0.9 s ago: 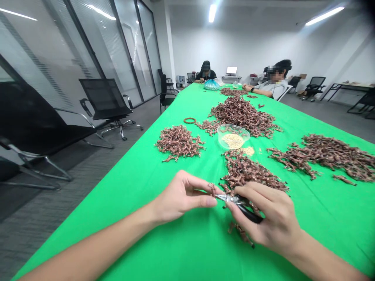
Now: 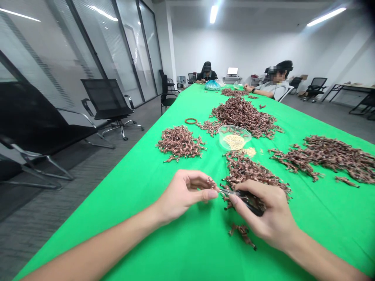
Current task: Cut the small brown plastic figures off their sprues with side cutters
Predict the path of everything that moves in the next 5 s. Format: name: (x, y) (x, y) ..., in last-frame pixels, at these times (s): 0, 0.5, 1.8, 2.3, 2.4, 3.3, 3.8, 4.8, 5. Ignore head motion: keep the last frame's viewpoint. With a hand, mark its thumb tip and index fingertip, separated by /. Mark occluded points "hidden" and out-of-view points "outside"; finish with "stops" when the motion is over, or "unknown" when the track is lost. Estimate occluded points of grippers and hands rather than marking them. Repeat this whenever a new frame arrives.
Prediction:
black-handled side cutters: (243, 200) (241, 201) (242, 204) (241, 199) (241, 198) (241, 198) (260, 179) (251, 184) (251, 185)
small brown plastic figure: (212, 188) (206, 188) (214, 194) (200, 184) (193, 176) hidden hidden hidden hidden
small brown plastic figure: hidden hidden hidden hidden hidden hidden hidden (216, 197) (208, 190)
left hand: (221, 197)/(216, 190) (221, 196)/(222, 187) (226, 211)/(217, 191) (213, 187)/(211, 180) (208, 178)/(207, 174) (187, 156)/(186, 149) (232, 221)/(236, 196) (227, 216)/(221, 199) (220, 202)/(211, 192)
right hand: (233, 199)/(234, 196) (234, 202)/(234, 192) (234, 205)/(237, 192) (234, 200)/(235, 189) (234, 199)/(235, 189) (233, 199)/(233, 192) (247, 173)/(246, 175) (240, 183)/(239, 180) (239, 184)/(239, 181)

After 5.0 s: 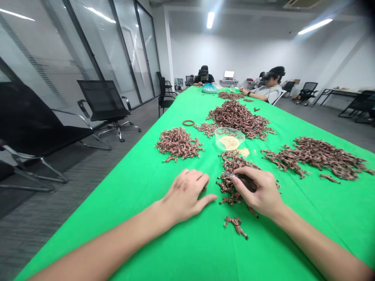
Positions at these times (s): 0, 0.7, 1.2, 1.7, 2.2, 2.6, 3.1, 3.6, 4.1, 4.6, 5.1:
black-handled side cutters: (243, 181) (237, 185) (233, 189) (231, 191) (231, 192) (231, 192) (232, 198) (235, 191) (233, 193) (235, 194) (237, 189)
small brown plastic figure: (204, 187) (201, 179) (207, 181) (209, 185) (210, 186) (210, 186) (210, 188) (212, 187) (211, 188) (211, 189) (207, 181)
left hand: (216, 197)/(208, 189) (209, 184)/(210, 180) (219, 192)/(210, 178) (223, 200)/(210, 186) (223, 199)/(210, 187) (223, 202)/(210, 188) (222, 199)/(217, 185) (221, 193)/(220, 184) (222, 195)/(222, 188) (222, 203)/(219, 187) (216, 185)/(208, 177)
right hand: (233, 181)/(232, 178) (230, 186)/(228, 179) (225, 191)/(227, 183) (225, 193)/(227, 185) (225, 193)/(227, 185) (225, 193)/(226, 188) (226, 185)/(229, 211) (229, 191)/(231, 181) (228, 193)/(231, 183) (226, 193)/(227, 195) (230, 188)/(229, 186)

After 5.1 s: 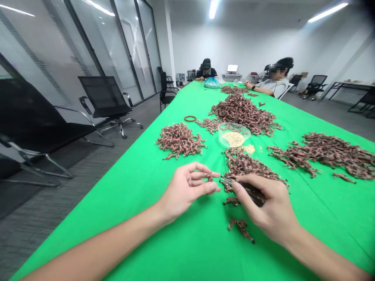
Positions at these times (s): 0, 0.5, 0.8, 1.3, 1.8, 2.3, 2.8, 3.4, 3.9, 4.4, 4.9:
small brown plastic figure: (210, 180) (214, 185) (214, 186) (214, 188) (214, 185) (214, 187) (215, 188) (207, 176) (207, 178) (206, 176) (212, 183)
left hand: (220, 186)/(211, 176) (226, 197)/(216, 182) (226, 198)/(216, 183) (227, 201)/(218, 185) (224, 197)/(216, 181) (226, 197)/(218, 183) (226, 196)/(218, 184) (213, 176)/(216, 168) (221, 186)/(217, 185) (218, 184)/(211, 179) (221, 195)/(215, 184)
right hand: (235, 189)/(234, 187) (230, 192)/(230, 191) (231, 193)/(230, 192) (228, 193)/(233, 204) (229, 192)/(230, 199) (229, 192)/(229, 198) (231, 195)/(230, 190) (235, 186)/(233, 185) (232, 193)/(230, 192) (233, 190)/(231, 189) (228, 194)/(229, 195)

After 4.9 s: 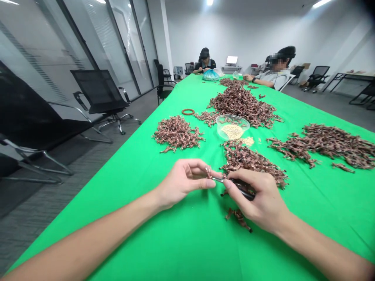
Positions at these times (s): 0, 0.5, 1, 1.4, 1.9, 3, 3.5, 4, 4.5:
black-handled side cutters: (236, 187) (235, 187) (235, 192) (237, 189) (236, 191) (236, 189) (237, 193) stops
left hand: (218, 187)/(212, 176) (219, 190)/(213, 179) (218, 188)/(218, 182) (219, 192)/(216, 182) (220, 196)/(217, 186) (219, 191)/(217, 182) (221, 196)/(217, 186) (222, 194)/(219, 190) (219, 201)/(219, 192)
right hand: (225, 185)/(226, 186) (224, 187)/(224, 189) (223, 186)/(232, 205) (231, 190)/(230, 178) (229, 192)/(230, 180) (230, 189)/(230, 178) (230, 193)/(234, 182) (230, 196)/(235, 186) (227, 196)/(233, 185)

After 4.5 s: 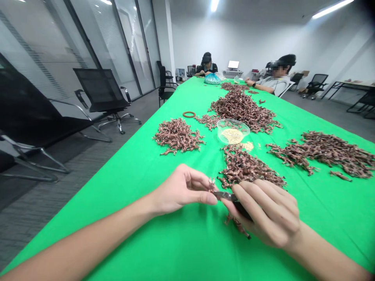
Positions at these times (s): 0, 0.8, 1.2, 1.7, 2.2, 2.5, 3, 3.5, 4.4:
black-handled side cutters: (236, 201) (235, 201) (235, 197) (236, 194) (237, 193) (239, 184) (243, 180) (269, 156) (257, 156)
small brown plastic figure: (212, 187) (209, 190) (209, 189) (210, 188) (210, 187) (206, 175) (173, 149) hidden hidden
left hand: (219, 207)/(219, 197) (216, 207)/(221, 192) (216, 208)/(220, 193) (217, 209)/(216, 197) (216, 205)/(215, 194) (213, 187)/(211, 179) (182, 150)/(181, 144) (177, 138)/(172, 131) (231, 168)/(232, 166)
right hand: (227, 201)/(233, 191) (225, 199)/(225, 202) (224, 196)/(225, 199) (224, 195)/(224, 199) (224, 193)/(225, 196) (230, 183)/(229, 186) (234, 180)/(234, 180) (269, 155)/(252, 159) (248, 157)/(248, 147)

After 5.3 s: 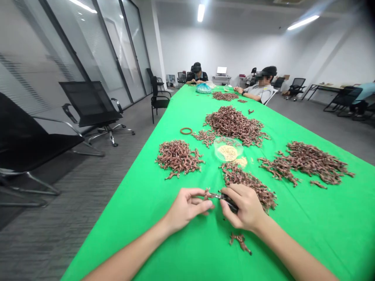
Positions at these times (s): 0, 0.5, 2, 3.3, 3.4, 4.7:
black-handled side cutters: (226, 201) (224, 206) (226, 211) (224, 212) (225, 212) (228, 208)
left hand: (214, 206)/(213, 198) (212, 213)/(213, 205) (212, 213)/(216, 205) (214, 212)/(216, 213) (214, 212)/(217, 213) (211, 204)/(209, 196)
right hand: (222, 203)/(220, 196) (222, 209)/(219, 196) (222, 211)/(225, 198) (222, 213)/(224, 204) (223, 212)/(225, 205) (222, 209)/(221, 204)

